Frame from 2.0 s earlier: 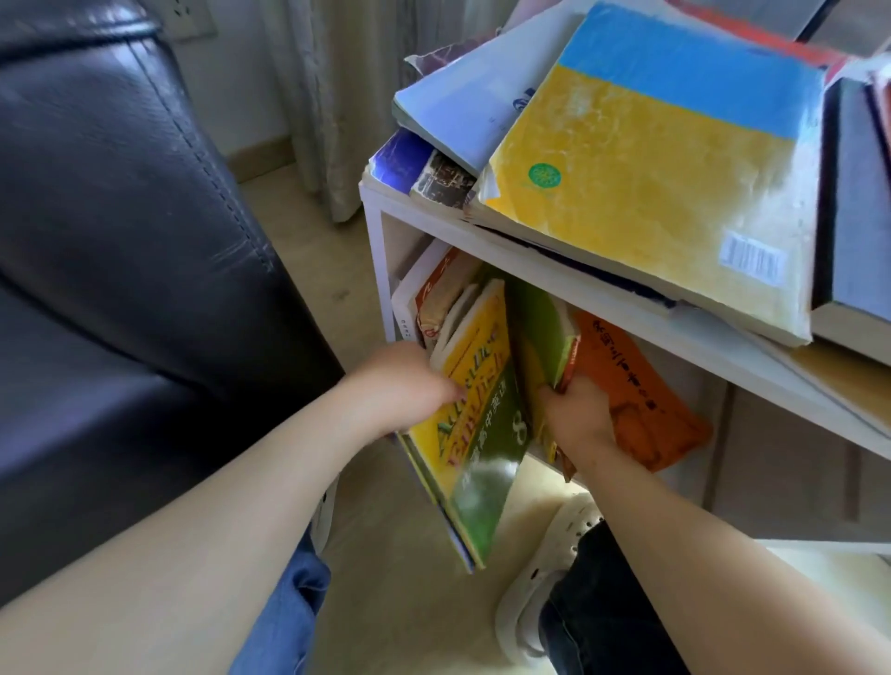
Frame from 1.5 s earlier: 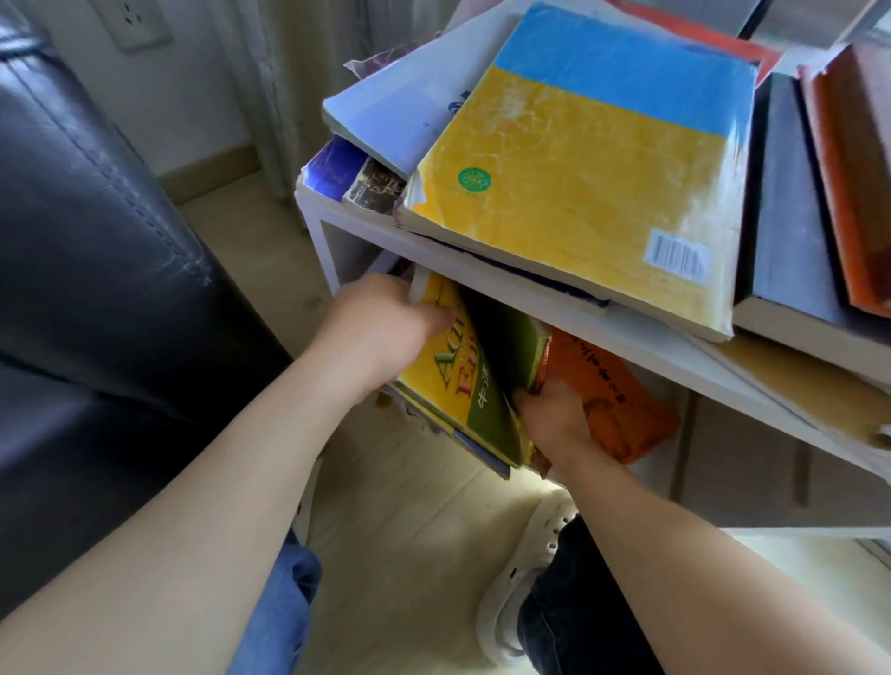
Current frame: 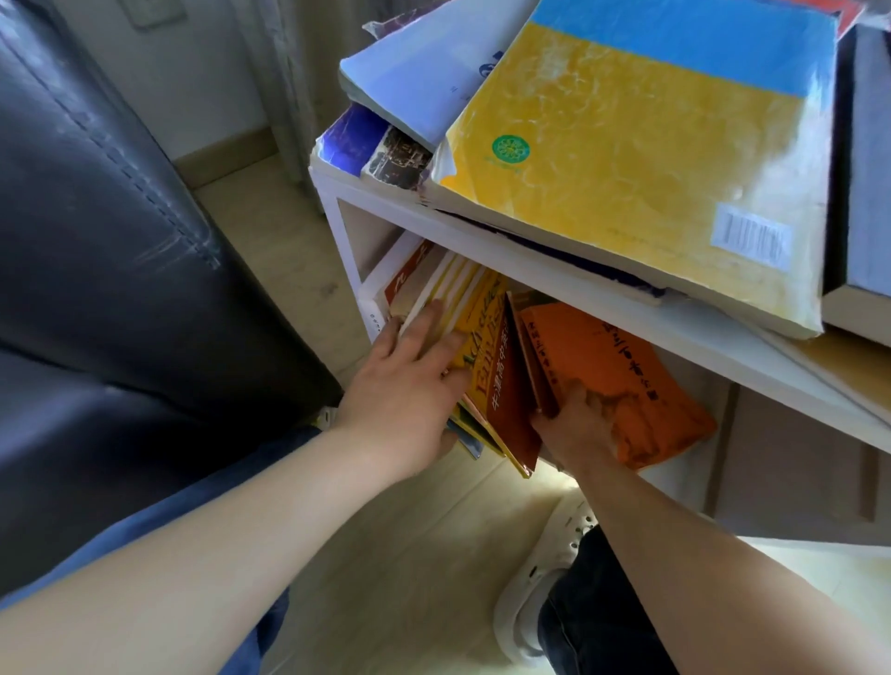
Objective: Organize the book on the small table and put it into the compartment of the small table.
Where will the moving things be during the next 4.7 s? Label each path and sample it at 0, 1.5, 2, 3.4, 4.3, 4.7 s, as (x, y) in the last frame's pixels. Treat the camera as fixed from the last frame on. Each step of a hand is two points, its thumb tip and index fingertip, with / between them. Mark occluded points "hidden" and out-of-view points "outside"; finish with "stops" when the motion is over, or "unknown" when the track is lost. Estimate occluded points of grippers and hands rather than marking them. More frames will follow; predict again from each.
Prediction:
bunch of yellow English textbooks: (480, 365) (491, 366) (489, 364) (459, 349) (451, 353) (454, 355)
orange paperback book: (613, 383) (611, 402) (632, 397) (577, 408) (619, 413) (615, 412)
left hand: (461, 422)/(481, 362) (498, 403)/(492, 362) (488, 407)/(487, 365) (581, 426)/(593, 407) (545, 393)/(543, 398) (544, 402)/(548, 419)
right hand: (532, 411)/(567, 386) (533, 425)/(578, 389) (571, 394)/(577, 409) (607, 498)/(609, 434) (596, 458)/(602, 432) (595, 462)/(589, 432)

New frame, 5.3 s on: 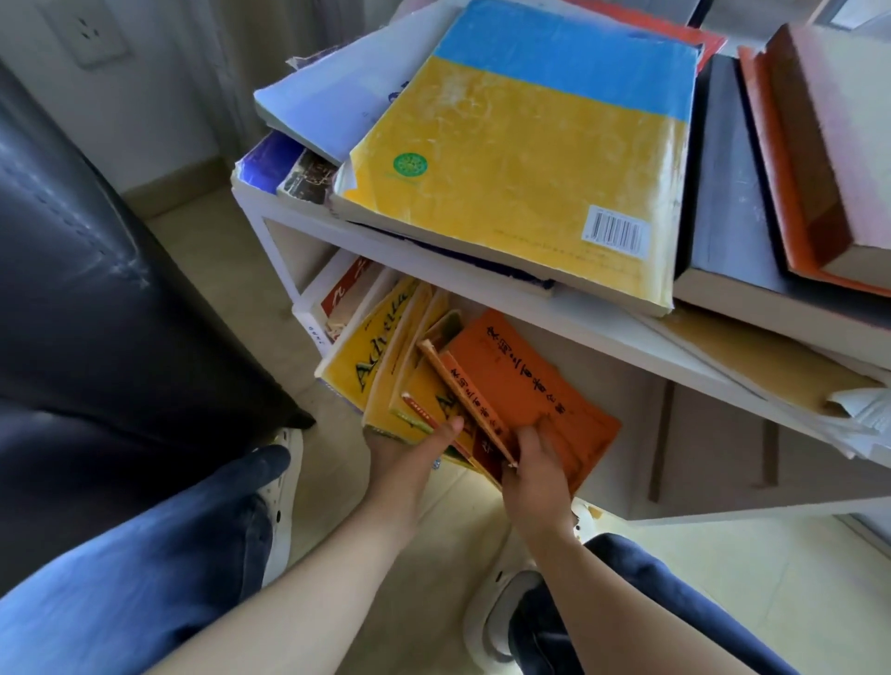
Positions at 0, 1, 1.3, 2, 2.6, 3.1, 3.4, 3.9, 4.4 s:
bunch of yellow English textbooks: (397, 365) (398, 362) (397, 362) (427, 357) (490, 371) (431, 364) (427, 429) (435, 470) (419, 444)
orange paperback book: (526, 404) (517, 395) (526, 407) (519, 500) (487, 517) (458, 501) (436, 537) (441, 526) (430, 513)
left hand: (457, 421)/(397, 403) (497, 402)/(436, 397) (491, 412)/(439, 405) (496, 484)/(448, 415) (484, 489)/(467, 382) (425, 497)/(382, 410) (412, 520)/(384, 492) (407, 517)/(385, 477) (382, 523)/(371, 457)
right hand: (509, 466)/(501, 433) (504, 444)/(482, 421) (506, 454)/(486, 431) (531, 409)/(526, 426) (591, 394)/(531, 407) (568, 418)/(518, 429) (525, 452)/(488, 467) (520, 440)/(489, 457) (501, 416)/(470, 434)

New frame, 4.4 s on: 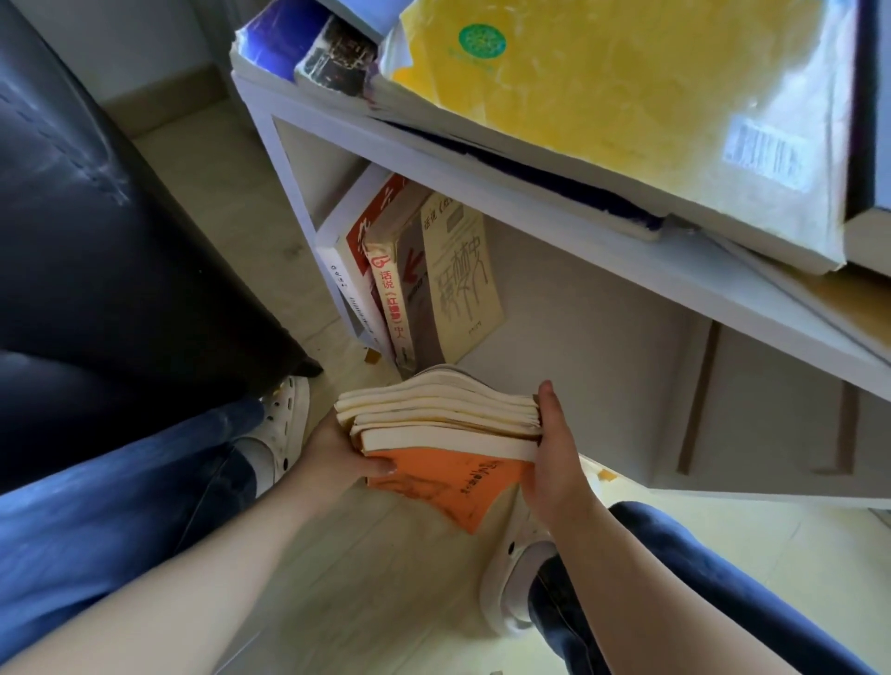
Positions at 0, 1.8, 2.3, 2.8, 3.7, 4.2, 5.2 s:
bunch of yellow English textbooks: (439, 401) (481, 341) (475, 282) (410, 259) (409, 292) (422, 276) (426, 313)
orange paperback book: (448, 473) (471, 436) (532, 359) (471, 326) (483, 310) (492, 320) (491, 309)
left hand: (396, 480)/(385, 411) (413, 423)/(403, 343) (484, 361)/(442, 277) (463, 299)/(408, 258) (390, 302)/(386, 245) (418, 328)/(428, 248) (390, 330)/(417, 267)
right hand: (532, 378)/(495, 394) (519, 432)/(533, 357) unknown

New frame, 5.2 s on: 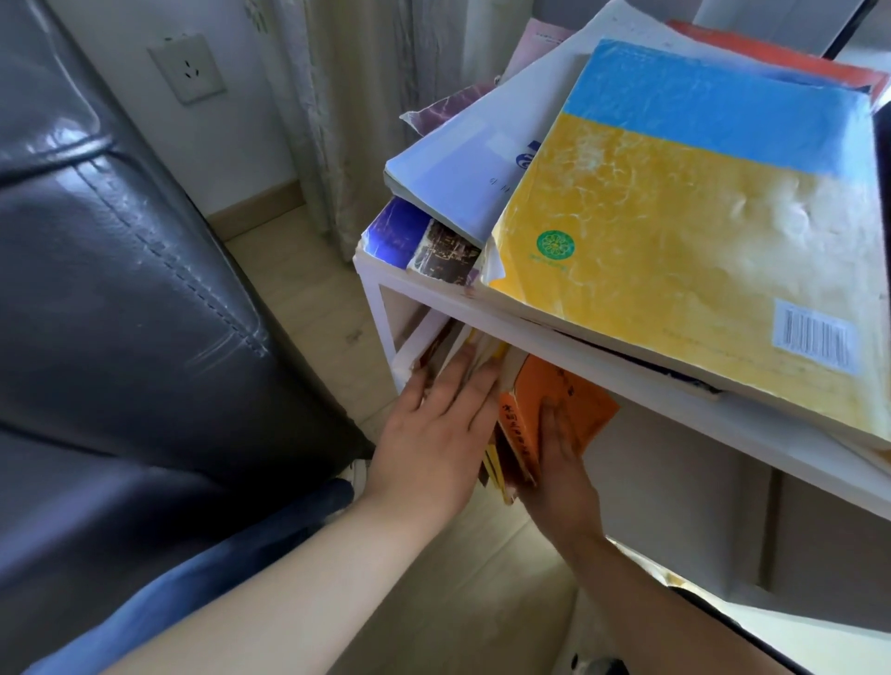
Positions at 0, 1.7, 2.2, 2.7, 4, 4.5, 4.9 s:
bunch of yellow English textbooks: (487, 418) (458, 381) (460, 387) (461, 392) (470, 392) stops
orange paperback book: (550, 415) (513, 415) (522, 410) (530, 405) (505, 412) (509, 409) (512, 406)
left hand: (458, 439)/(482, 382) (451, 452)/(417, 401) unknown

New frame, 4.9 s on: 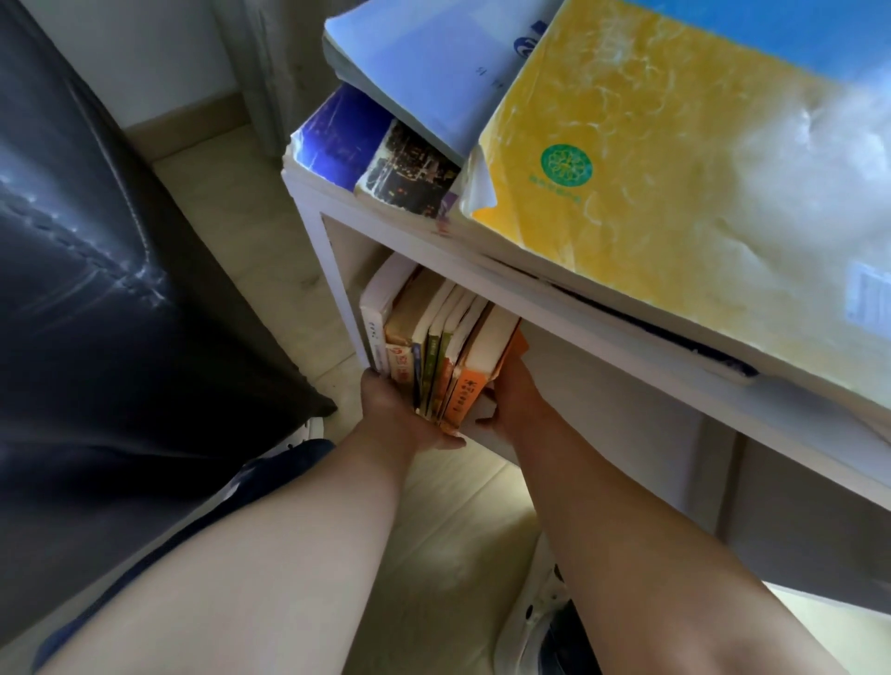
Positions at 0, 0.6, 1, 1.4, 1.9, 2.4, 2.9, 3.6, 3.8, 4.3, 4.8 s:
bunch of yellow English textbooks: (443, 348) (449, 441) stops
blue and yellow English textbook: (696, 167) (696, 167) (696, 167) (696, 167) (689, 129) (751, 20) hidden outside outside outside outside
pale blue physics textbook with satellite cover: (439, 63) (439, 63) (439, 63) (439, 63) (439, 63) (439, 63) (439, 63) (643, 51) (628, 57) hidden (693, 240)
left hand: (386, 364)/(433, 377) (395, 391)/(413, 405) (467, 378)/(494, 395) (732, 111)/(713, 139) (748, 344)/(698, 163) (740, 238)/outside unknown

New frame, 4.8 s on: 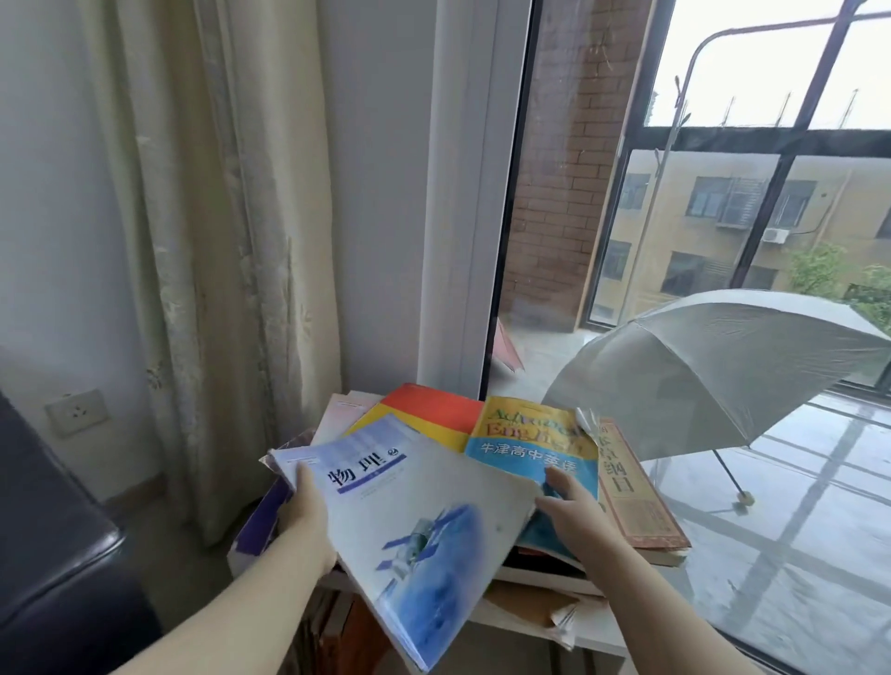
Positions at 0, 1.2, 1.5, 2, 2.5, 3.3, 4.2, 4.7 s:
blue and yellow English textbook: (536, 466) (445, 442) (351, 533) (373, 450) (536, 475) (564, 473) (562, 501) (562, 501)
pale blue physics textbook with satellite cover: (411, 529) (376, 551) (376, 646) (386, 589) (552, 572) (558, 582) stops
red and yellow English textbook: (425, 415) (425, 415) (425, 415) (425, 415) (425, 415) (406, 429) (458, 349) (545, 420)
left hand: (318, 452)/(325, 488) (302, 490)/(312, 506) (324, 498)/(303, 509) (341, 421)/(332, 412) (470, 488)/(478, 457) (415, 478)/(420, 457) (328, 297)/(351, 305) (473, 452)/(467, 436)
right hand: (528, 495)/(538, 463) (451, 479)/(449, 484) (411, 512)/(433, 500) (439, 486)/(459, 456) (591, 470)/(582, 427) (493, 475)/(501, 454) (512, 395)/(522, 410) (599, 445)/(586, 418)

